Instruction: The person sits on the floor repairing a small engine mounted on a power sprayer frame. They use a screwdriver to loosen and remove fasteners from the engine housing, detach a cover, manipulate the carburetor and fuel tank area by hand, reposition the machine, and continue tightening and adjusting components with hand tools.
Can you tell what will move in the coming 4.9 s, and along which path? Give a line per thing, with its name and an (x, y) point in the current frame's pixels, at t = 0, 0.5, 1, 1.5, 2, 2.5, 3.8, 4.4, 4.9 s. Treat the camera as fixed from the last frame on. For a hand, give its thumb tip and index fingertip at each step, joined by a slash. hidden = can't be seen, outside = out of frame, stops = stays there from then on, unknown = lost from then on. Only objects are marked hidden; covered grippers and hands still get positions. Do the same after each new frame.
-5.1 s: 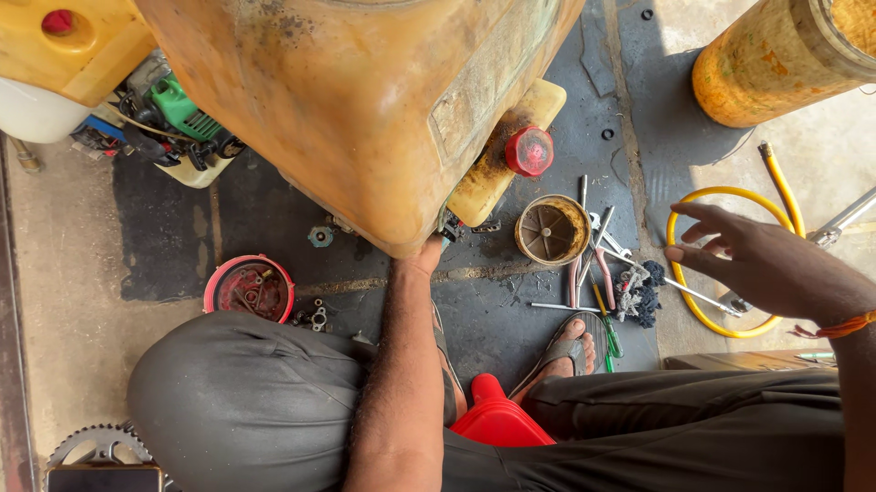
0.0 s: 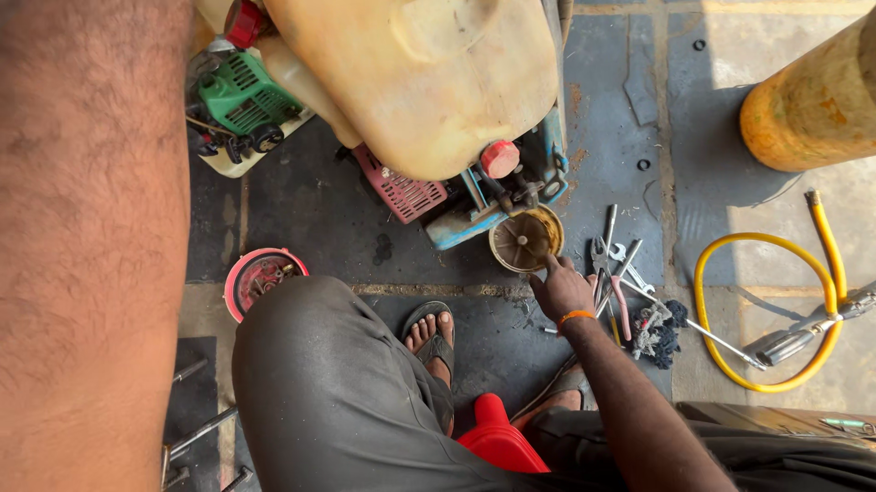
power sprayer with yellowish tank and blue frame: hidden hidden (475, 127) (441, 89) (387, 75) (415, 71) (398, 112) (455, 169) (452, 149)
round brown ribbed lid: (526, 239) (495, 234) stops
yellow screwdriver with green handle: (615, 332) (615, 332) (615, 332) (615, 332) (615, 332) (615, 332) hidden (645, 386) (684, 444)
right hand: (530, 280)/(547, 258) (558, 227)/(563, 205) (750, 298)/(766, 245) (555, 266)/(586, 150) (373, 107)/outside (695, 190)/(683, 148) (675, 405)/(679, 401) (621, 400)/(640, 393) outside/(630, 479)

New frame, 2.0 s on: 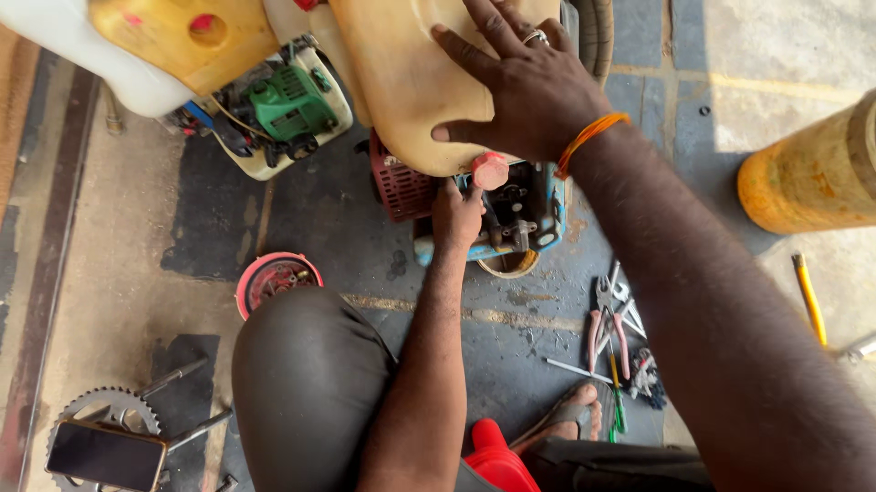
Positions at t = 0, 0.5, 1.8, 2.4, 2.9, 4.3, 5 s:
power sprayer with yellowish tank and blue frame: (445, 109) (460, 106) (443, 142) (486, 199) (489, 181) (451, 119) (451, 122)
yellow screwdriver with green handle: (616, 385) (616, 385) hidden (623, 415) (657, 470) (547, 189) (543, 186)
left hand: (482, 171)/(468, 172) (484, 159)/(478, 174) (447, 168)/(434, 179) (429, 165)/(425, 177) (446, 151)/(443, 161) (475, 169)/(468, 178) (474, 168)/(468, 174)
right hand: (438, 137)/(435, 27) (713, 243)/(702, 205) (667, 445)/(669, 441) (616, 436)/(635, 430) outside (572, 199)/(572, 203) (565, 199)/(573, 194)

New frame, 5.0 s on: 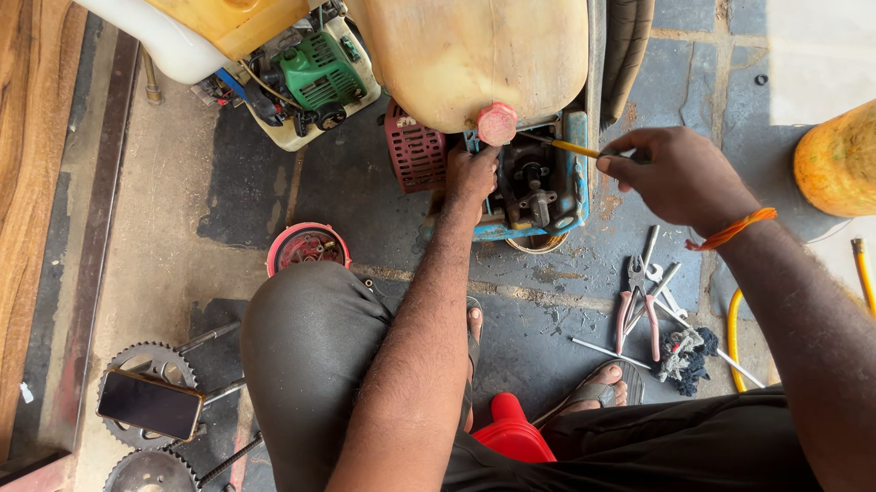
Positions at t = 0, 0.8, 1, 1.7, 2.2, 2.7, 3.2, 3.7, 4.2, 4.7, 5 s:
power sprayer with yellowish tank and blue frame: (482, 85) (493, 90) (485, 78) (500, 108) (480, 99) (470, 98) (478, 106) (479, 77) (486, 96) stops
yellow screwdriver with green handle: (578, 150) (575, 140) (566, 132) (728, 265) (841, 302) (713, 370) stops
pliers with pink handles: (637, 299) (637, 299) (637, 299) (637, 299) (637, 299) (637, 299) (628, 296) (864, 233) (604, 200) (579, 172) (580, 173)
left hand: (504, 134)/(497, 142) (508, 141)/(502, 149) (506, 139)/(499, 147) (525, 191)/(507, 171) (527, 207)/(524, 209) (518, 208)/(512, 212) (515, 213)/(510, 211) (506, 162)/(500, 151) (511, 141)/(502, 143) (506, 148)/(497, 147) (506, 147)/(498, 147)
right hand: (601, 164)/(609, 161) (599, 154)/(587, 143) (626, 155)/(584, 117) (728, 296)/(733, 268) (841, 338)/(852, 320) (678, 383)/(676, 380) (624, 309)/(638, 310) (854, 269)/(827, 222) (598, 223)/(592, 227) (576, 168)/(564, 186) (574, 165)/(567, 184)

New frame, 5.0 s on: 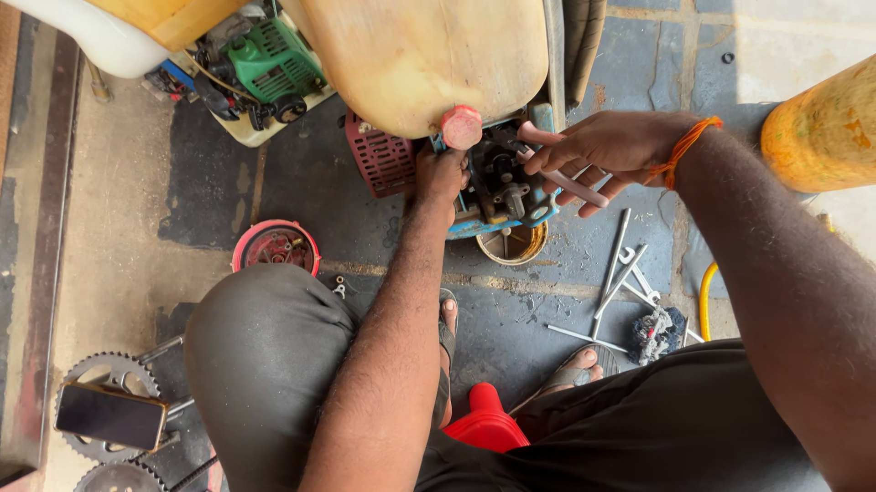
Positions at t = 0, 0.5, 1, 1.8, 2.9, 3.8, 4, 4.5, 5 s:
power sprayer with yellowish tank and blue frame: (441, 82) (443, 89) (455, 91) (405, 29) (418, 73) (416, 74) (416, 76) (422, 85) (421, 86)
pliers with pink handles: (542, 159) (541, 156) (540, 156) (529, 156) (540, 159) (537, 153) (531, 154) (514, 161) (529, 169)
left hand: (470, 134)/(462, 134) (470, 139)/(463, 135) (475, 139)/(467, 133) (463, 121)/(456, 137) (460, 138)/(454, 146) (462, 137)/(454, 152) stops
right hand: (533, 151)/(529, 171) (529, 153)/(529, 173) (519, 150)/(529, 176) (510, 158)/(517, 185) (527, 153)/(519, 178) (519, 137)/(514, 175) (518, 145)/(512, 179) (524, 195)/(520, 186) (507, 172)/(507, 196)

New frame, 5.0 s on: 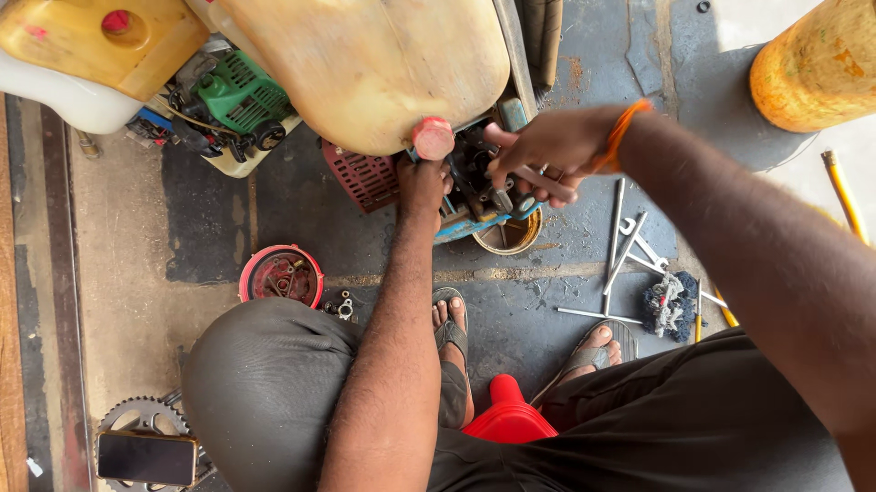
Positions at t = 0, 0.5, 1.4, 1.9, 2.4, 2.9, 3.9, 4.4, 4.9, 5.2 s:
power sprayer with yellowish tank and blue frame: (394, 92) (394, 81) (416, 81) (425, 87) (420, 98) (422, 95) stops
pliers with pink handles: (512, 159) (500, 147) (491, 151) (485, 155) (491, 154) (489, 150) (503, 155) (498, 150) (490, 172) (490, 170)
left hand: (443, 143)/(439, 155) (439, 129)/(439, 147) (454, 127)/(444, 134) (456, 128)/(448, 135) (456, 129)/(448, 131) (461, 131)/(453, 142) (457, 135)/(450, 134) (457, 139)/(453, 137) (455, 134)/(454, 148) (456, 136)/(450, 140)
right hand: (488, 166)/(494, 189) (512, 182)/(524, 168) (493, 143)/(487, 164) (487, 147)/(481, 166) (478, 159)/(482, 174) (495, 185)/(487, 153) (509, 194)/(499, 185) (499, 194)/(514, 170) (487, 175)/(473, 190) (484, 178)/(477, 184)

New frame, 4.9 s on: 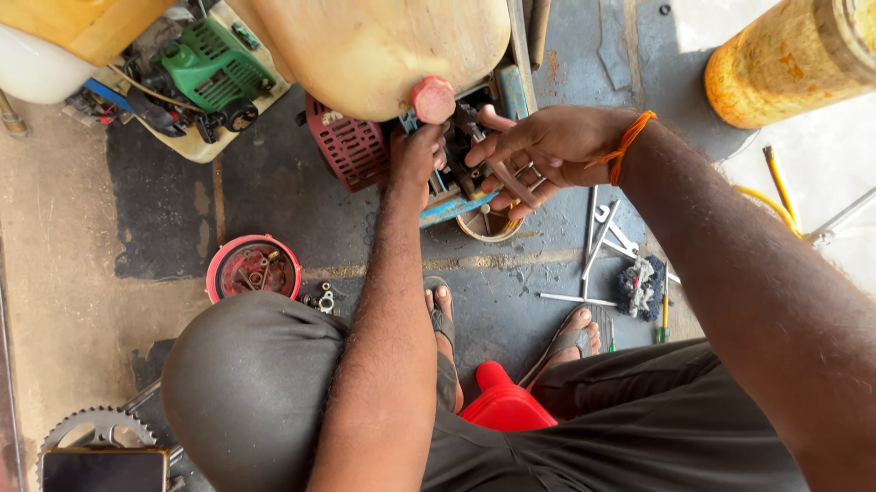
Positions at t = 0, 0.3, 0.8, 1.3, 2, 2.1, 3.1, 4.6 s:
pliers with pink handles: (490, 150) (490, 149) (489, 130) (493, 148) (496, 146) (496, 144) (482, 130) (482, 132)
right hand: (489, 152)/(470, 170) (487, 155)/(474, 164) (501, 179)/(479, 146) (492, 160)/(481, 170) (493, 146)/(486, 167) (493, 145)/(488, 167) (492, 168)/(478, 139) (487, 175)/(471, 144)

